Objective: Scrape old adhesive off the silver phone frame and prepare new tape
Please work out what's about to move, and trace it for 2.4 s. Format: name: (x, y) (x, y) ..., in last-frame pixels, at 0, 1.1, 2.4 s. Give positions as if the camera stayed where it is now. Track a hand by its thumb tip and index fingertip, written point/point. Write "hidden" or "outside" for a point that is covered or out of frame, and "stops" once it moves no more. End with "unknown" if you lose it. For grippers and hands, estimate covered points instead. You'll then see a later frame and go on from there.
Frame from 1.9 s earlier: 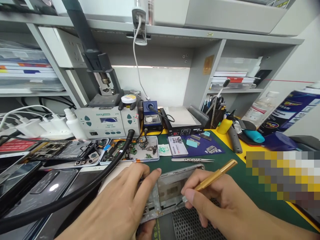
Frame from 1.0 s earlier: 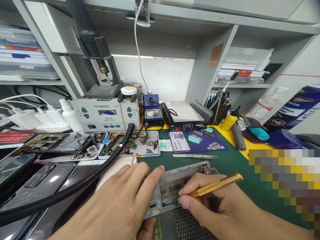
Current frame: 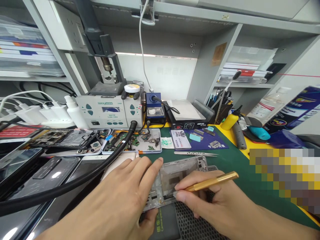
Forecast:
gold-handled craft knife: (205, 185) (207, 186) (207, 194)
right hand: (178, 192)/(175, 197) (179, 192)/(177, 199) (179, 200)/(178, 205)

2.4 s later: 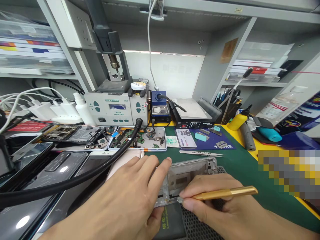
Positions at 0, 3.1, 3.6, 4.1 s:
silver phone frame: (171, 183) (180, 186) stops
gold-handled craft knife: (215, 195) hidden hidden (218, 222)
left hand: (153, 197)/(169, 161) (156, 195)/(173, 173) (155, 197)/(176, 173) (156, 197)/(174, 168)

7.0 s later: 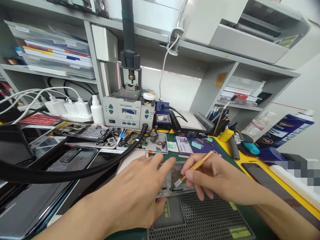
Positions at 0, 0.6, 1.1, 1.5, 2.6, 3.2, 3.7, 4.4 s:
right hand: (183, 173)/(186, 179) (182, 174)/(189, 177) (183, 176)/(188, 177) (183, 176)/(188, 177) (182, 177)/(189, 177) (182, 179)/(189, 179) (182, 173)/(186, 178) (186, 158)/(191, 180)

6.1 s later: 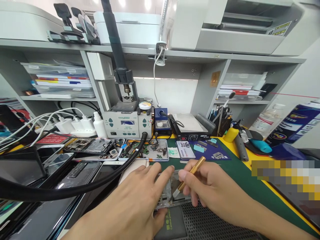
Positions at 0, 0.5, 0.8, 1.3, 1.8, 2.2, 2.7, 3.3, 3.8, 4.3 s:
gold-handled craft knife: (190, 177) (187, 175) (185, 176) (182, 175) (184, 176) (188, 179) (187, 178) (188, 180) (188, 177) (188, 177)
right hand: (177, 173)/(186, 191) (190, 160)/(185, 165) (188, 162)/(183, 171) (178, 173)/(185, 192) (179, 174)/(183, 190) (182, 179)/(186, 200) (179, 179)/(186, 200) (181, 179)/(189, 202) (180, 176)/(182, 196) (179, 178)/(183, 197)

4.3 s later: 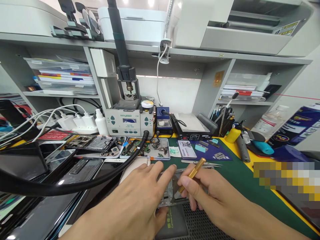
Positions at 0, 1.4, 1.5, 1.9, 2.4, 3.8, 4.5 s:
gold-handled craft knife: (190, 177) (192, 178) (190, 178) (190, 181) (191, 178) (192, 185) (191, 183)
right hand: (182, 177)/(185, 196) (184, 180)/(189, 200) (184, 181)/(190, 202) (181, 187)/(181, 195) (180, 184)/(183, 198) (180, 192)/(181, 205) (179, 191)/(181, 207)

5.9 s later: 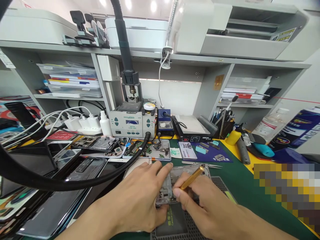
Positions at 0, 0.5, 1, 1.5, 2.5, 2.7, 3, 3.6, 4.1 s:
right hand: (180, 191)/(177, 201) (178, 187)/(184, 205) (179, 190)/(182, 205) (179, 189)/(182, 206) (178, 191)/(181, 203) (178, 189)/(184, 203) (179, 187)/(190, 205) (178, 188)/(188, 207) (178, 190)/(186, 209)

